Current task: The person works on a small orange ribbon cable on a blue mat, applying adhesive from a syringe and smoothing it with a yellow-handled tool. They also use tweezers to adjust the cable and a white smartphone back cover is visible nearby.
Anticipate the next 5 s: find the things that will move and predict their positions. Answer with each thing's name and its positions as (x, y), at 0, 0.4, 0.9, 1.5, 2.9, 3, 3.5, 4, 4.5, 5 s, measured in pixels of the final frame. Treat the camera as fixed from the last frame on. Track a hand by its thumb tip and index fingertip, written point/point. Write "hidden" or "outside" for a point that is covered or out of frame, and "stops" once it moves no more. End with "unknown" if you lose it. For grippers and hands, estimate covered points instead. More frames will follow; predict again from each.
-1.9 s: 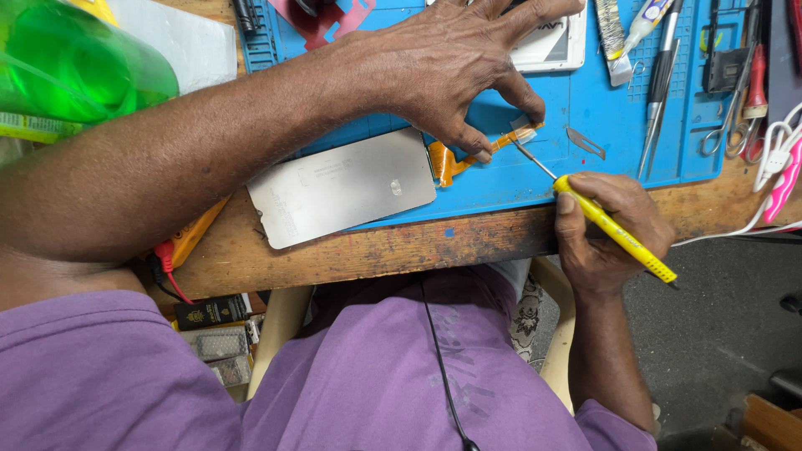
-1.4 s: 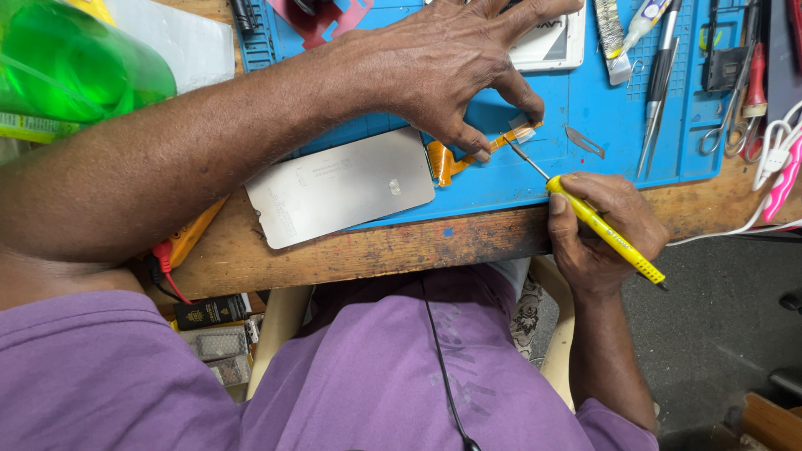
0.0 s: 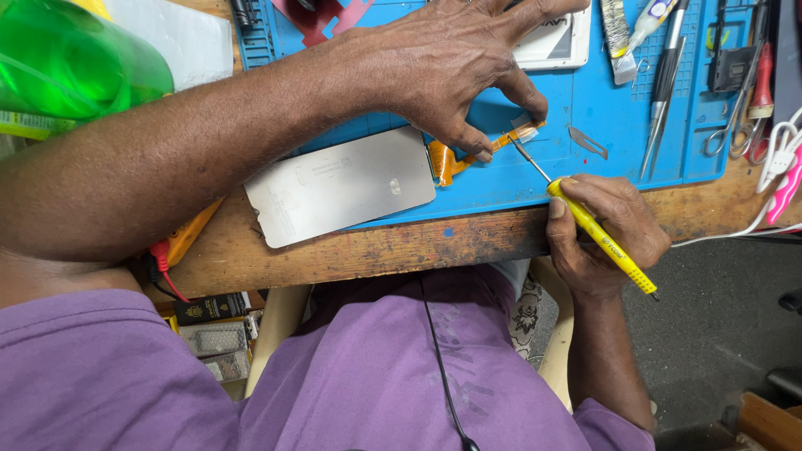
yellow-handled soldering iron: (585, 223) (586, 221) (584, 221) (584, 220) (595, 216) (592, 216) (602, 214) (589, 222) stops
right hand: (556, 193)/(569, 184) (556, 192)/(570, 183) (557, 192)/(567, 187) (554, 192)/(567, 182) (562, 191)/(574, 185) (562, 189)/(571, 184) (574, 190)/(584, 184) (558, 195)/(570, 185) stops

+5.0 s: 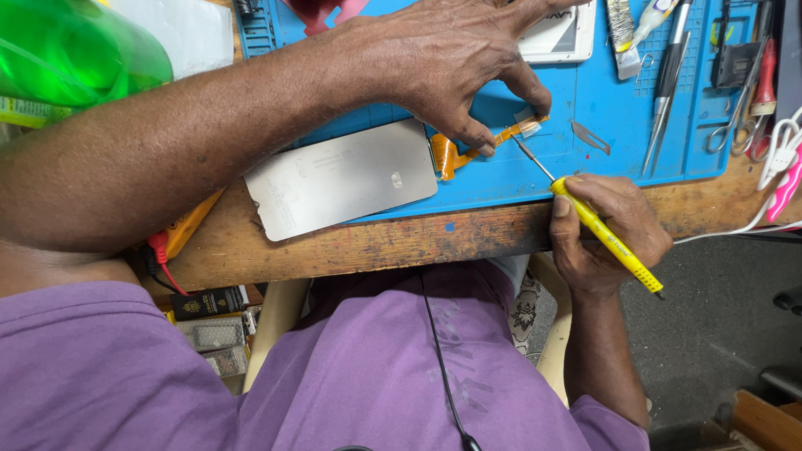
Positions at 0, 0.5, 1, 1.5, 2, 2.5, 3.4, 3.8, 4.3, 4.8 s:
yellow-handled soldering iron: (590, 219) (627, 213) (644, 201) (567, 166) outside outside outside outside outside hidden
orange ribbon cable: (496, 140) (496, 142) (506, 143) (496, 147) (538, 123) (568, 138) (349, 82) (357, 71) (517, 121) (521, 134)
left hand: (470, 155)/(536, 114) (468, 156)/(530, 120) (482, 160)/(569, 65) (483, 149)/(492, 113) (492, 176)/(513, 141) (497, 194)/(542, 142) (320, 97)/(356, 96) (339, 102)/(372, 85) (430, 163)/(482, 117) (452, 211)/(494, 141)
right hand: (562, 190)/(573, 182) (609, 193)/(618, 185) (610, 174)/(616, 150) (539, 167)/(539, 140) (792, 258)/outside outside outside outside outside (777, 266)/outside

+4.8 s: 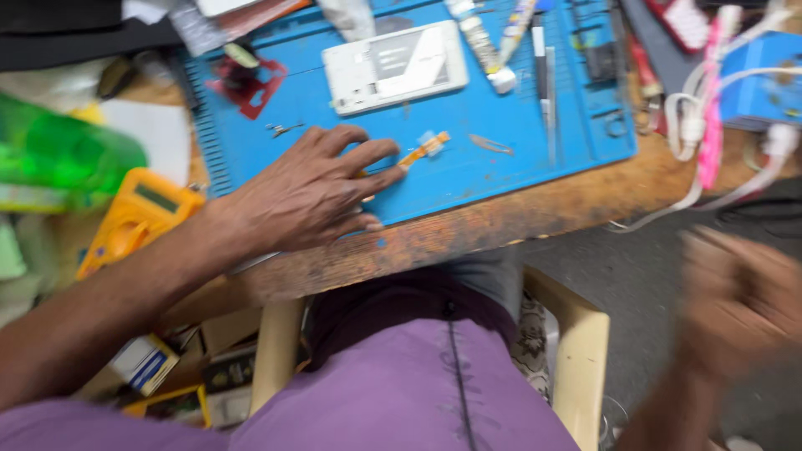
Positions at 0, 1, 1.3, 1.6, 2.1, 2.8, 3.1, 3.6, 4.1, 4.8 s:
metal tweezers: (551, 106) (562, 82) (557, 144) (476, 153) (435, 176) (440, 191) (428, 224) (438, 231) (501, 178) (443, 152)
orange ribbon cable: (407, 160) (380, 169) (381, 166) (381, 162) (379, 161) (355, 171) (355, 171) (355, 171) (375, 166) (380, 166)
left hand: (379, 233)/(400, 170) (355, 254)/(379, 183) (361, 254)/(381, 182) (358, 251)/(380, 179) (361, 247)/(382, 179) (368, 192)/(368, 170) (376, 217)/(368, 206) (380, 229)/(371, 216) (371, 215)/(381, 170) (375, 227)/(385, 176)
right hand: (651, 219)/(666, 202) (586, 125)/(584, 89) (558, 153)/(556, 143) (483, 157)/(480, 136) (427, 169)/(429, 157) (434, 190)/(444, 180) (426, 225)/(432, 213) (442, 233)/(448, 224) (516, 184)/(524, 174) (451, 147)/(455, 145)

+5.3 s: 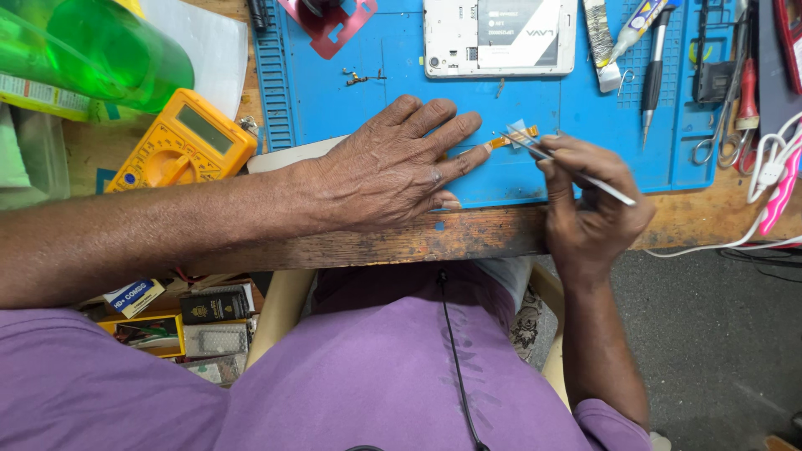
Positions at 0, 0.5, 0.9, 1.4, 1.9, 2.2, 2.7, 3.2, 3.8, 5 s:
metal tweezers: (569, 168) (561, 169) (563, 169) (564, 196) (556, 193) (554, 193) (556, 193) (557, 194) (560, 197) (692, 167)
left hand: (456, 209)/(482, 148) (455, 212)/(484, 147) (456, 213)/(484, 148) (458, 211)/(484, 149) (458, 213)/(488, 149) (457, 214)/(489, 148) (463, 209)/(489, 152) (464, 176)/(494, 139) (461, 178)/(491, 137) (456, 179)/(502, 142)
right hand: (552, 160)/(566, 154) (539, 161)/(554, 157) (541, 161)/(559, 155) (545, 182)/(557, 184) (536, 179)/(550, 181) (534, 178)/(548, 180) (535, 178)/(550, 177) (537, 176)/(552, 173) (536, 179)/(552, 176) (684, 162)/(730, 125)

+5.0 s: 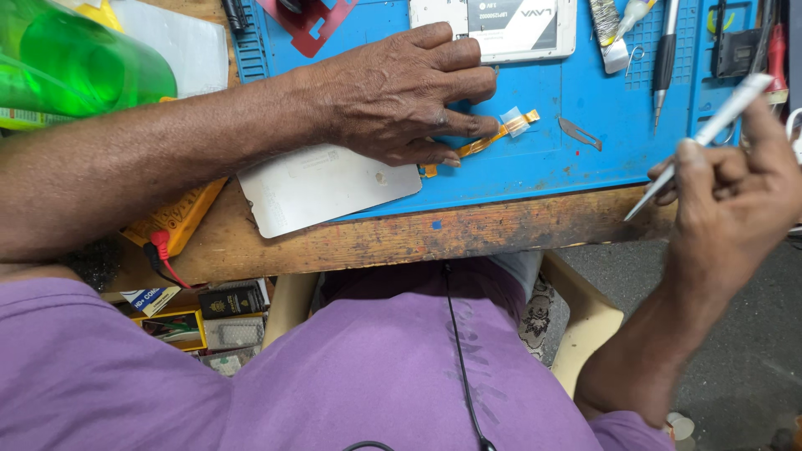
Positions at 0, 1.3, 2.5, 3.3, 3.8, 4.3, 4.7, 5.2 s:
metal tweezers: (697, 145) (678, 93) stops
syringe with green plunger: (637, 10) outside (620, 144) (615, 147) (627, 146) (721, 64) outside outside
orange ribbon cable: (486, 142) (494, 152) (486, 141) (483, 141) (485, 140) (484, 174) (498, 121) (495, 111)
left hand: (451, 170)/(496, 129) (459, 180)/(495, 149) (447, 171)/(485, 134) (448, 170)/(485, 136) (449, 165)/(483, 135) (451, 190)/(497, 163) (464, 142)/(511, 107) (461, 130)/(506, 100)
right hand: (690, 141)/(737, 99) outside (596, 141)/(736, 182) (593, 144)/(727, 188) (608, 141)/(764, 189) (718, 62)/outside outside outside

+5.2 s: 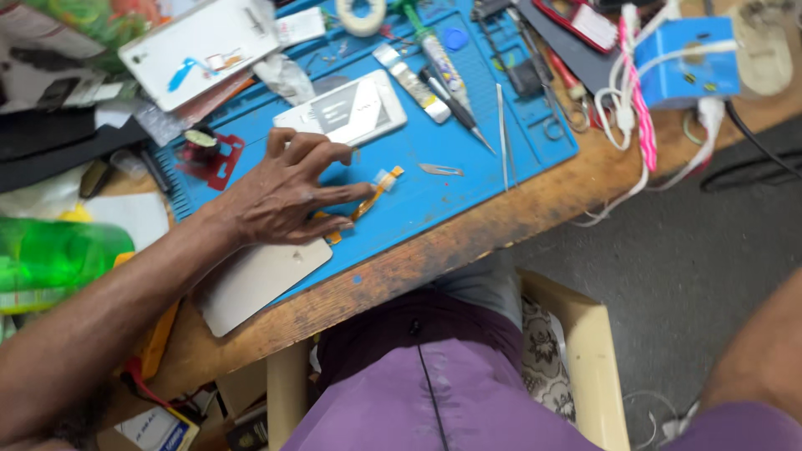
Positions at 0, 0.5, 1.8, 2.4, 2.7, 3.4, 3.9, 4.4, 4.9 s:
yellow-handled soldering iron: hidden hidden (457, 173) (440, 222) (439, 224) (440, 224) (437, 226) (437, 225) (447, 218)
left hand: (347, 227)/(369, 196) (349, 240)/(368, 207) (347, 244)/(363, 207) (348, 242)/(363, 205) (349, 243)/(363, 207) (348, 242)/(365, 205) (346, 239)/(360, 206) stops
right hand: (728, 138)/(726, 131) (612, 195)/(623, 179) (462, 167)/(464, 149) (460, 214)/(457, 205) (458, 217)/(456, 209) (457, 215)/(455, 209) (455, 217)/(453, 208) (453, 216)/(453, 209) (466, 211)/(466, 204)

